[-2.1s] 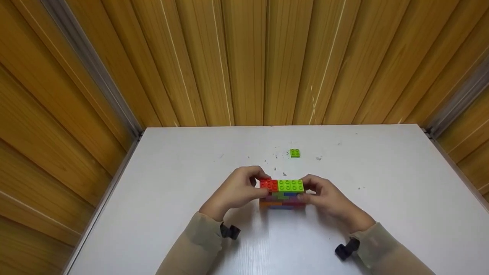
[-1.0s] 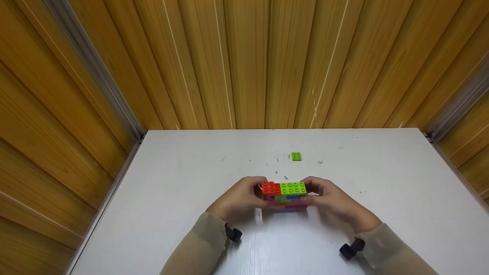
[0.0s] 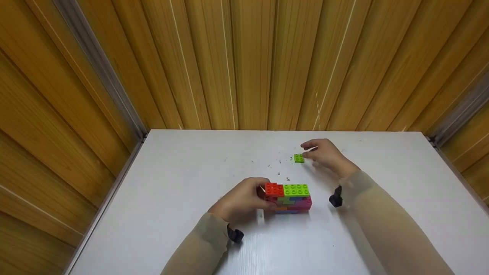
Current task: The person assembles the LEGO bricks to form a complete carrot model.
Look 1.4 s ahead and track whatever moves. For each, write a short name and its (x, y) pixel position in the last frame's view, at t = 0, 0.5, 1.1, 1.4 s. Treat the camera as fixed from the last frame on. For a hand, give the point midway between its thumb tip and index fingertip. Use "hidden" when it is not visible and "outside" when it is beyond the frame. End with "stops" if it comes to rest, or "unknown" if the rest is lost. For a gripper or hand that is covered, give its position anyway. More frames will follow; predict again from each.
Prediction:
right hand: (306, 154) (301, 161) (304, 163) (310, 163)

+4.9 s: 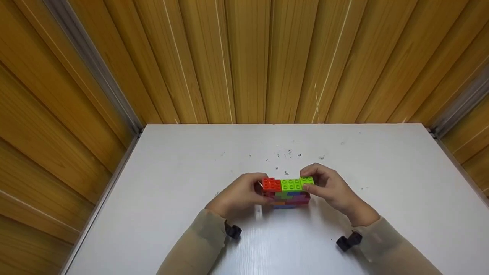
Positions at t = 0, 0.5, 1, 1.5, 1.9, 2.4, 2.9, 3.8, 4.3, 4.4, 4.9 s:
multicolored LEGO carrot model: (286, 193) (286, 193) (285, 193) (286, 192) (285, 190) (285, 182) (286, 172) stops
small lime green LEGO brick: (307, 182) (307, 181) (307, 181) (307, 182) (306, 180) (305, 166) (305, 153) (301, 149) (299, 150) stops
left hand: (278, 199) (278, 199) (273, 202) (270, 199) (267, 195) (269, 185) (270, 176) stops
right hand: (306, 185) (306, 190) (308, 196) (308, 197) (307, 196) (308, 188) (311, 179) (310, 175) stops

